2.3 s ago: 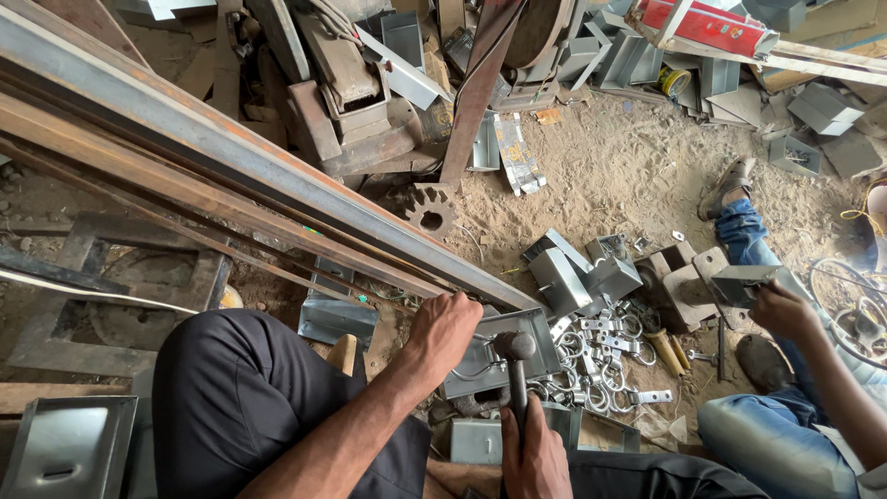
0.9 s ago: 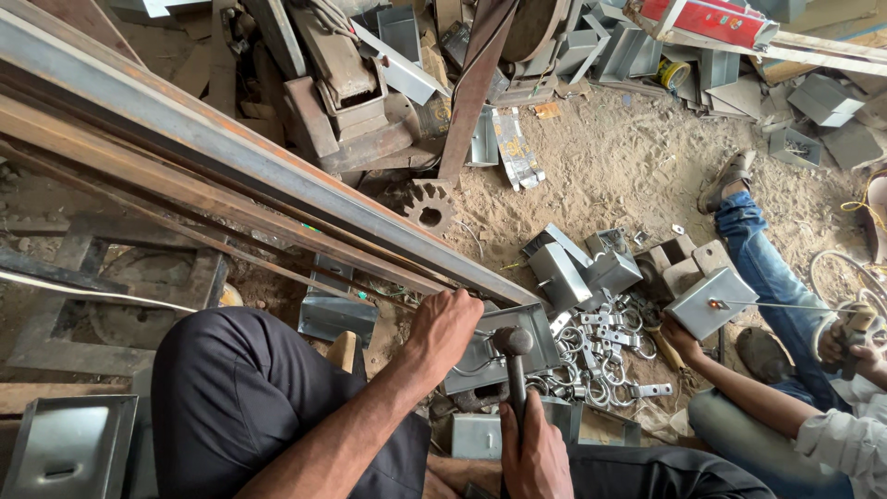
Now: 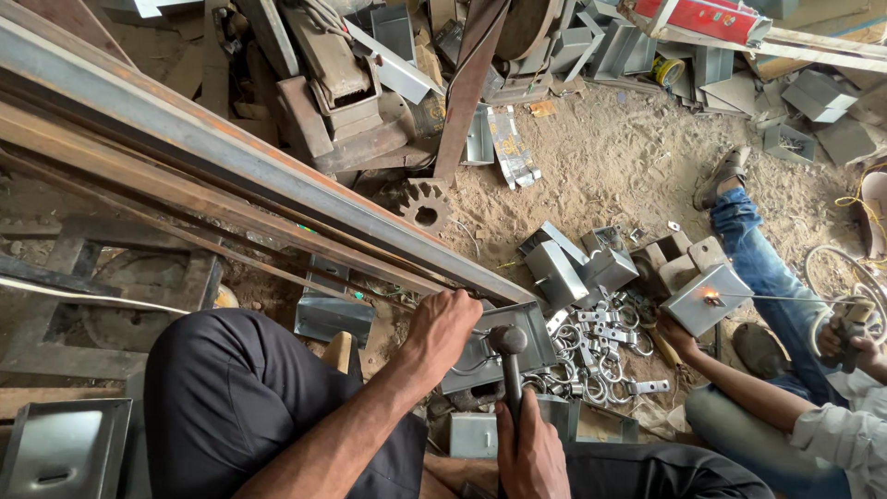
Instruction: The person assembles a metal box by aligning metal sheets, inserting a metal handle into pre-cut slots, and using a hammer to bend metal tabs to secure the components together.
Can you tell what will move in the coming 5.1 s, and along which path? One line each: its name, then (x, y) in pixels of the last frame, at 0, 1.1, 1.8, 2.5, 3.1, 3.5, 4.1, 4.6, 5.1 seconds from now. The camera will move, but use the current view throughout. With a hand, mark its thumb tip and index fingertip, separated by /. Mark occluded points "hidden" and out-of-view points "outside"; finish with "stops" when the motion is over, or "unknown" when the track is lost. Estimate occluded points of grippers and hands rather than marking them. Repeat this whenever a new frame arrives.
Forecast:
ball-peen hammer: (513, 381) (539, 378) (539, 403) (535, 376) (529, 369) stops
right hand: (500, 410)/(527, 387) (519, 406)/(530, 405) (528, 425)/(544, 410) (526, 393)/(539, 387) (520, 388)/(530, 406) (519, 388)/(526, 402) (519, 387)/(525, 394) stops

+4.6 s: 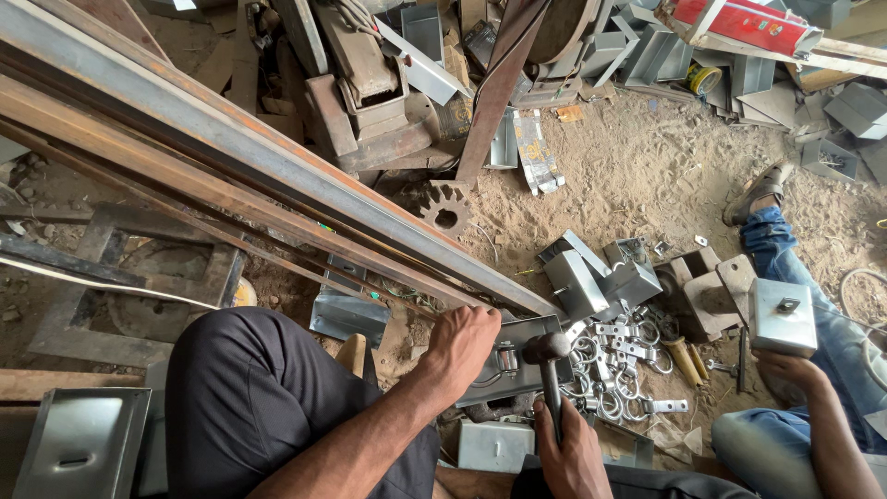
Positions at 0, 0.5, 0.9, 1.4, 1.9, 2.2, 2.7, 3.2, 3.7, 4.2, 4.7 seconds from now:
left hand: (473, 334)/(474, 326) (474, 330)/(476, 326) (472, 330)/(473, 324) (471, 330)/(473, 323) (471, 329)/(472, 327) (471, 331)/(471, 326) (472, 332)/(484, 314) (466, 339)/(482, 316) (471, 341)/(487, 315) (468, 355)/(499, 294) (473, 354)/(499, 295)

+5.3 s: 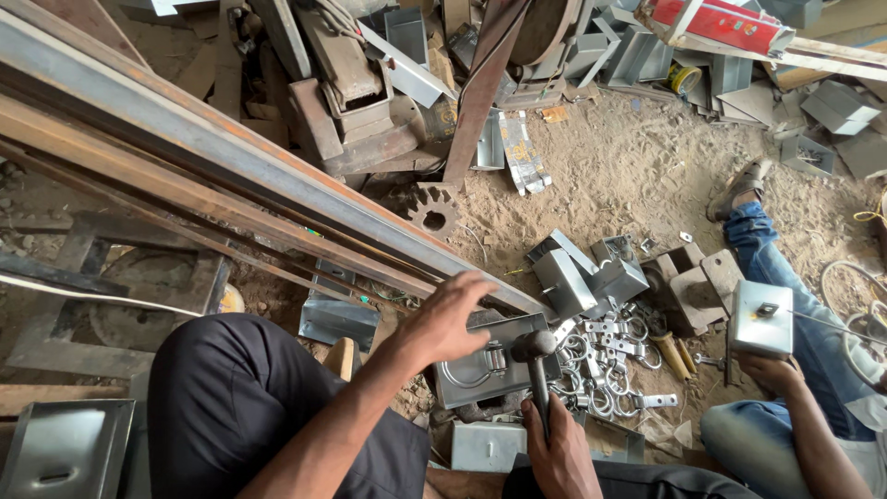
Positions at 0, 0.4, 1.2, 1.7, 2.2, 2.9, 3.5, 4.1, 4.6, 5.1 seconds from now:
left hand: (481, 336)/(489, 287) (457, 298)/(493, 283) (457, 326)/(479, 311) (451, 344)/(479, 313) (456, 344)/(479, 315) (458, 339)/(480, 311) (460, 335)/(485, 308) (444, 350)/(481, 317) (460, 337)/(482, 311) (458, 343)/(475, 321)

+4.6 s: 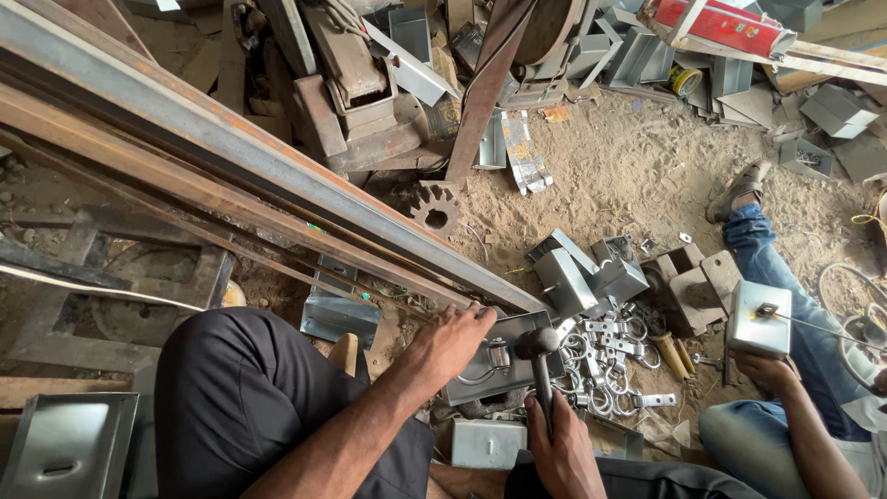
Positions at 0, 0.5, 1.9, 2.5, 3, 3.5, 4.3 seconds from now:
ball-peen hammer: (542, 383) (542, 381) (529, 400) (543, 389) (543, 371) (545, 408) (611, 377)
right hand: (531, 401)/(539, 401) (531, 399)/(539, 400) (517, 417)/(532, 409) (535, 402)/(540, 415) (529, 386)/(536, 400) (529, 423)/(538, 434) (610, 385)/(591, 406)

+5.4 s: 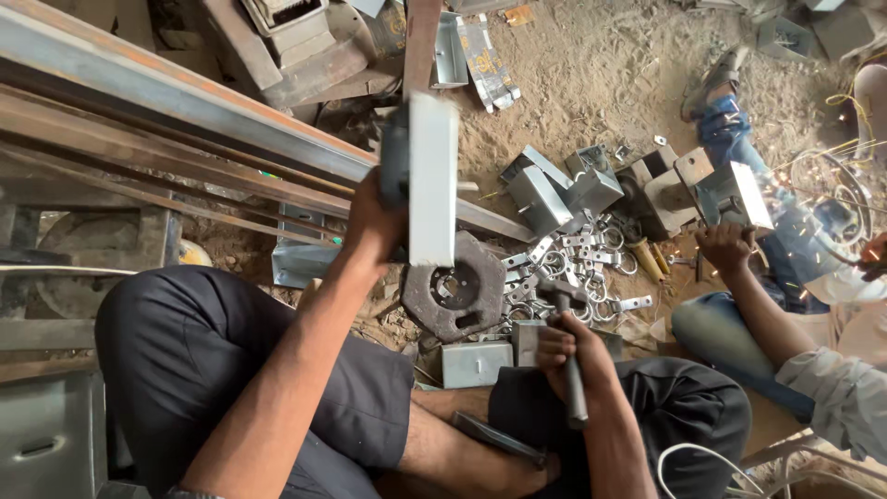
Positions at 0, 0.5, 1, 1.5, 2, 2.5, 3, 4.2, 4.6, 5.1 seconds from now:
ball-peen hammer: (570, 353) (539, 335) (536, 333) (530, 279) (474, 279) (453, 277) (454, 278) (567, 287) (471, 294) (445, 305)
shallow sheet-metal box with ring handle: (423, 180) (464, 274) (460, 276) (460, 273) (460, 277) (461, 281) (456, 279) (480, 240) (419, 171) (425, 179)
left hand: (431, 195)/(415, 173) (429, 264)/(447, 213) (425, 253)/(443, 225) (417, 248)/(421, 246) (419, 243)/(421, 246) (423, 239)/(428, 246) (419, 242)/(424, 247) (446, 247)/(436, 228) (429, 178)/(442, 184) (432, 193)/(441, 198)
right hand: (562, 313)/(561, 325) (548, 297)/(547, 307) (545, 297)/(540, 309) (562, 287)/(541, 296) (509, 309)/(512, 328) (501, 321)/(501, 328) (505, 321)/(509, 316) (576, 300)/(561, 323) (495, 319)/(501, 324) (467, 323)/(483, 343)

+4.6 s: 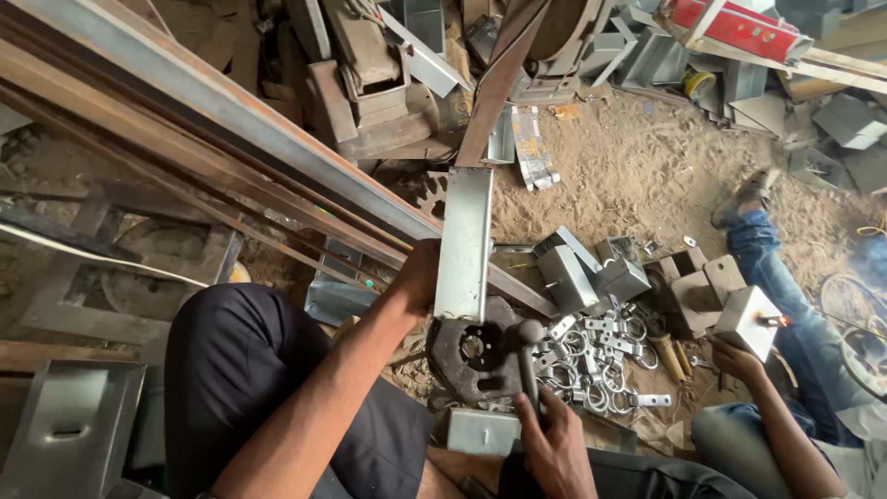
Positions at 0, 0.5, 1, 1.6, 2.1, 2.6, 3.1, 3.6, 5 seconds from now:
ball-peen hammer: (529, 381) (506, 388) (517, 395) (512, 395) (514, 395) (554, 445) stops
shallow sheet-metal box with ring handle: (463, 245) (467, 252) (473, 264) (471, 261) (471, 266) (478, 284) (523, 336) (525, 350) (536, 358)
left hand: (472, 253)/(482, 259) (472, 266)/(479, 271) (473, 272)/(473, 272) (474, 279)/(471, 270) (472, 281)/(471, 275) (480, 288)/(483, 281) (514, 348)/(511, 335) (513, 366)/(505, 346) (506, 359)/(512, 319)
right hand: (520, 396)/(523, 401) (491, 396)/(503, 418) (493, 398)/(501, 416) (491, 396)/(500, 421) (495, 396)/(500, 417) (538, 374)/(524, 382) (546, 375)/(558, 351) (543, 377)/(550, 366) (543, 386)/(542, 374)

